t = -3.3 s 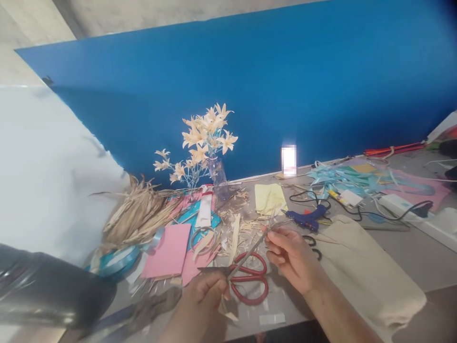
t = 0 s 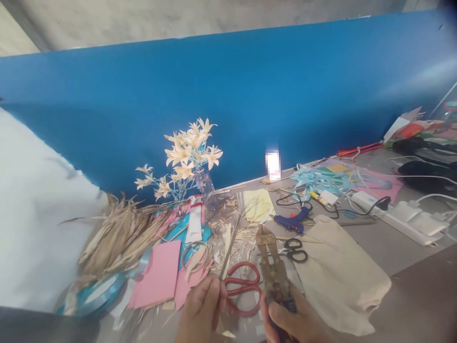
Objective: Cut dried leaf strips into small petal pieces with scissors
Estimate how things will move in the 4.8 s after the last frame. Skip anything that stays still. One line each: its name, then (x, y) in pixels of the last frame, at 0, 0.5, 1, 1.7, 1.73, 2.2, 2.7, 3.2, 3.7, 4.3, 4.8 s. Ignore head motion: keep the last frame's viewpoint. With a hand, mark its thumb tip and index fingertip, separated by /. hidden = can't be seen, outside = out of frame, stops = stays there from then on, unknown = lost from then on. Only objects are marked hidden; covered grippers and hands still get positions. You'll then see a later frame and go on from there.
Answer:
blue-handled cutting pliers: (275, 281) (270, 272) (280, 233) (274, 251) (273, 254) (271, 265) (263, 266) (263, 265) (265, 263) (268, 261) (270, 261)
bundle of thin dried stems: hidden (222, 255) (233, 267) (229, 246) (229, 245) (227, 243) stops
right hand: (268, 308)/(264, 325) (259, 301)/(256, 307) (245, 239)/(256, 237) (268, 264)/(266, 263) (269, 268)/(267, 266) (272, 284)/(271, 289) (263, 285)/(264, 292) (265, 285)/(265, 288) (267, 284)/(267, 285) (273, 282)/(274, 287) (274, 278)/(278, 284)

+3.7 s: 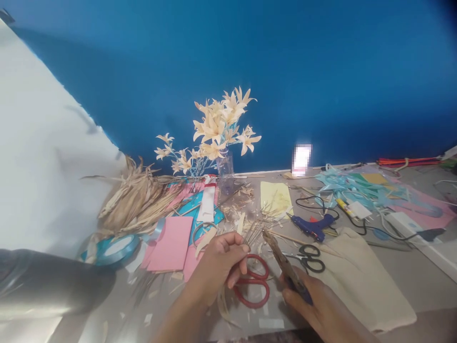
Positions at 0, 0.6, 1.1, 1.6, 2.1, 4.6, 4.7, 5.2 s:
blue-handled cutting pliers: (287, 269) (291, 268) (293, 269) (288, 271) (291, 268) hidden (294, 255) (280, 265)
bundle of thin dried stems: (247, 239) (247, 239) (245, 237) (242, 242) (240, 240) (224, 242) (220, 241) (232, 245)
left hand: (249, 246)/(243, 251) (250, 247)/(243, 254) (248, 243)/(240, 252) (245, 249)/(237, 259) (243, 249)/(235, 257) (229, 245)/(221, 260) (225, 247)/(217, 261) (238, 247)/(229, 263)
right hand: (284, 289)/(280, 287) (292, 289)/(288, 291) (292, 285)/(293, 290) (287, 284)/(290, 295) (290, 286)/(286, 284) unknown

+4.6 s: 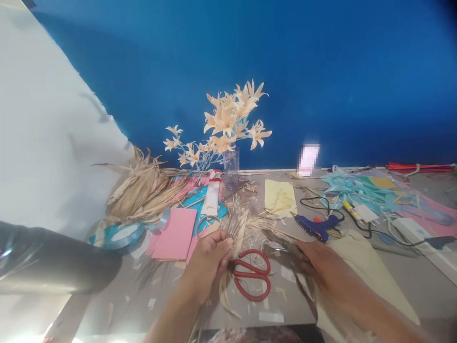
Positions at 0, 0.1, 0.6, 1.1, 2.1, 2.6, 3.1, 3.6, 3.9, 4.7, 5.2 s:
blue-handled cutting pliers: hidden (297, 253) (283, 261) (286, 264) (286, 264) (286, 264) (286, 264) (288, 262) (300, 265) (290, 265) (290, 263)
bundle of thin dried stems: (229, 233) (225, 233) (238, 237) (245, 238) (264, 237) (241, 231) (239, 232) (242, 233) (241, 234) stops
left hand: (235, 237)/(226, 251) (230, 239)/(221, 252) (244, 239)/(234, 255) (251, 241)/(240, 255) (268, 242)/(259, 252) (247, 236)/(237, 247) (244, 237)/(236, 247) (246, 237)/(237, 248) (244, 242)/(239, 244) (245, 246)/(245, 240) (247, 246)/(245, 239)

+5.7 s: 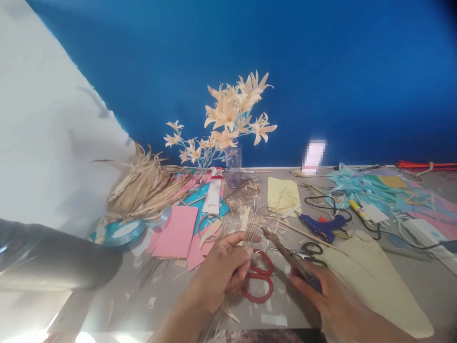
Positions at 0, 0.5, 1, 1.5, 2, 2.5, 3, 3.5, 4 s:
blue-handled cutting pliers: (291, 259) (288, 252) (301, 252) (293, 271) stops
bundle of thin dried stems: (248, 241) (238, 234) (232, 239) (250, 249) (254, 250) (256, 253) (257, 251) (257, 256) (262, 251)
left hand: (255, 248)/(254, 245) (244, 242)/(242, 246) (240, 244)/(242, 244) (257, 255)/(259, 257) (260, 256)/(261, 258) (258, 265)/(258, 269) (268, 258)/(267, 268) (262, 265)/(265, 271) (267, 258)/(266, 269)

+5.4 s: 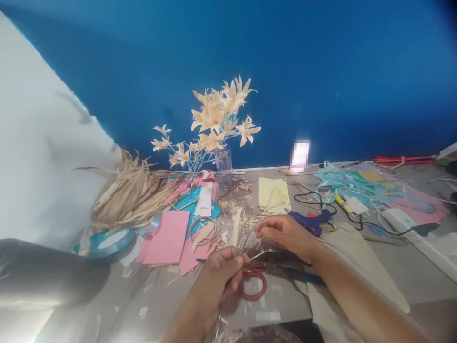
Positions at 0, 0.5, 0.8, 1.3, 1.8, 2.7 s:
bundle of thin dried stems: (241, 249) (243, 250) (242, 246) (244, 244) (241, 246) (234, 242)
left hand: (245, 254)/(246, 265) (251, 256)/(244, 272) (247, 251)/(242, 271) (246, 246)/(246, 252) (248, 247)/(244, 254) (245, 251)/(238, 256)
right hand: (260, 228)/(259, 236) (246, 243)/(248, 240) (249, 236)/(249, 237) (257, 231)/(256, 231) (259, 232)/(256, 234) (258, 236)/(255, 227)

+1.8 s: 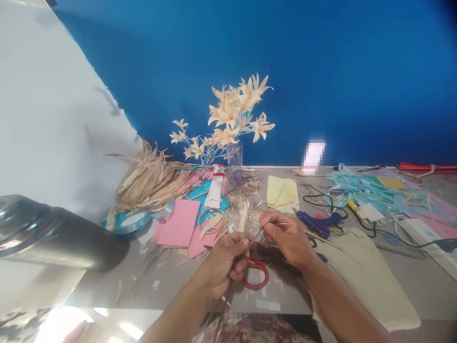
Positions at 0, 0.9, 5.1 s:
bundle of thin dried stems: (247, 236) (240, 232) (166, 258)
left hand: (254, 238)/(249, 245) (250, 240)/(243, 246) (203, 261)/(200, 265)
right hand: (265, 225)/(262, 228) (264, 229)/(261, 221) (210, 233)/(215, 237)

